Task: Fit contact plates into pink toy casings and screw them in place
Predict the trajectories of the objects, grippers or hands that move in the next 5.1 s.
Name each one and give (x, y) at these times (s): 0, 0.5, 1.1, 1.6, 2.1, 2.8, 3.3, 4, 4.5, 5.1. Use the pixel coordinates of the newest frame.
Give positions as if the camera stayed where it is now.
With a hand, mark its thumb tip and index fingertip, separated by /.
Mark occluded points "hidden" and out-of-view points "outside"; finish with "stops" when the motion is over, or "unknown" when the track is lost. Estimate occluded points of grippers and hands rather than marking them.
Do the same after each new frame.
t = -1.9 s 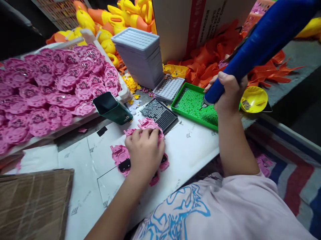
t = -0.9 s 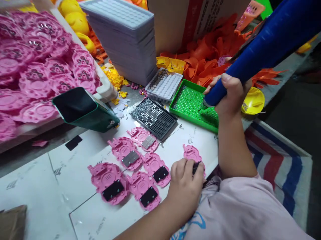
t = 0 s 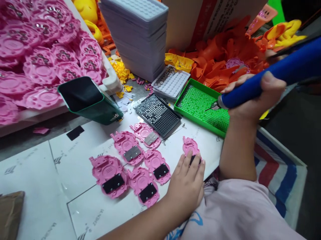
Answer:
blue electric screwdriver: (273, 77) (226, 111) (215, 115) (212, 118) (245, 94) (281, 66) (275, 69) (269, 74) (270, 73) (267, 92)
left hand: (204, 181)/(205, 162) (205, 180)/(200, 158) stops
right hand: (268, 78)/(256, 79) (233, 119)/(218, 107) (224, 129)/(207, 110) (213, 139)/(197, 110) unknown

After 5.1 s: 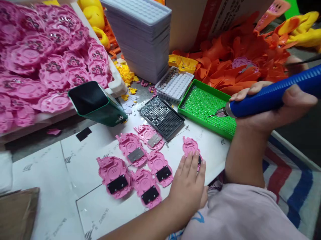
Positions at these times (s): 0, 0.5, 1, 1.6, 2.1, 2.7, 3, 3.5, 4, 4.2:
blue electric screwdriver: (276, 95) (226, 119) (223, 120) (222, 120) (225, 119) (224, 120) (223, 120) (225, 120) (224, 121) (225, 124)
right hand: (291, 89)/(275, 80) (249, 126)/(233, 91) (235, 130)/(215, 99) (241, 130)/(223, 97) (241, 130)/(221, 101) (246, 131)/(224, 97) (241, 131)/(221, 97) (241, 131)/(220, 98) (233, 136)/(212, 118) (227, 143)/(207, 127)

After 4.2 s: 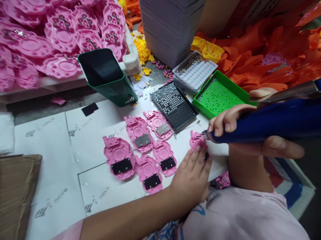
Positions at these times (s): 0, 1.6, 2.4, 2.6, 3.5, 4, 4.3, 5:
blue electric screwdriver: (268, 123) hidden outside outside outside outside outside hidden
pink casing with black plate: (199, 145) (204, 152) hidden hidden hidden hidden hidden hidden
pink casing with black plate: (119, 157) (119, 157) (119, 157) (124, 154) (200, 159) (211, 148) (200, 133) (194, 133)
left hand: (209, 182)/(211, 158) (211, 184)/(215, 167) (143, 154)/(120, 131) (144, 152)/(113, 130) (195, 171)/(207, 160) (206, 161)/(217, 149) (199, 149)/(210, 135) (197, 148)/(201, 135)

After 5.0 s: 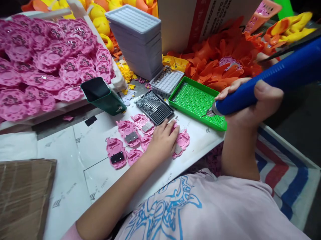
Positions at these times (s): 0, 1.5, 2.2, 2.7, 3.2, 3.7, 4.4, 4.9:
blue electric screwdriver: (268, 81) (221, 113) (241, 45) (232, 50) (236, 59) (196, 72) (183, 81) (179, 80)
pink casing with black plate: (173, 127) (166, 133) stops
left hand: (176, 138)/(179, 128) (187, 160)/(188, 146) (188, 165)/(191, 152) (189, 166)/(190, 151) (182, 160)/(186, 148) (186, 156)/(181, 140) (185, 155)/(180, 140) (184, 152)/(179, 140)
right hand: (252, 83)/(245, 88) (203, 132)/(197, 118) (206, 69)/(214, 69) (202, 69)/(211, 65) (217, 71)/(218, 70) (180, 95)/(179, 86) (170, 101)/(168, 86) (172, 104)/(167, 96)

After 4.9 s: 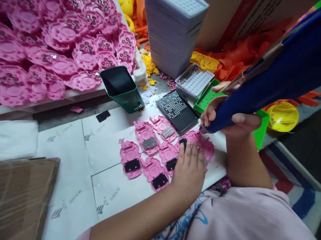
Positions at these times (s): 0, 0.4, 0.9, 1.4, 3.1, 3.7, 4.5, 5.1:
blue electric screwdriver: (261, 87) (316, 89) (318, 59) (310, 62) (301, 97) (256, 98) (253, 107) (307, 84)
right hand: (237, 118)/(219, 104) outside/(302, 86) (269, 79)/(273, 78) (272, 79)/(273, 79) outside (254, 108)/(235, 83) (236, 120)/(213, 105) (306, 84)/(297, 80)

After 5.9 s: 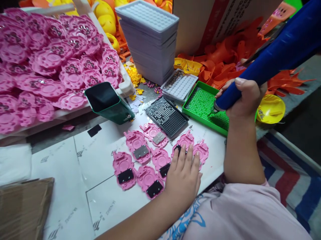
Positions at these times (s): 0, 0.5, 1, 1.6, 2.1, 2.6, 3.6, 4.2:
blue electric screwdriver: (268, 63) (269, 64) (260, 115) (251, 131) (248, 135) (246, 137) outside outside
pink casing with black plate: (184, 143) (184, 144) (184, 144) (184, 145) (184, 145) (184, 145) (230, 156) hidden
left hand: (201, 172)/(198, 154) (201, 172)/(198, 154) (201, 173)/(203, 157) (201, 173)/(203, 157) (202, 173)/(203, 158) (201, 170)/(205, 157) (235, 193)/(245, 182) (231, 195)/(229, 185)
right hand: (239, 81)/(243, 65) (242, 81)/(245, 80) (284, 103)/(276, 75) (257, 133)/(253, 115) (247, 139)/(235, 127) (233, 152)/(223, 132) outside outside

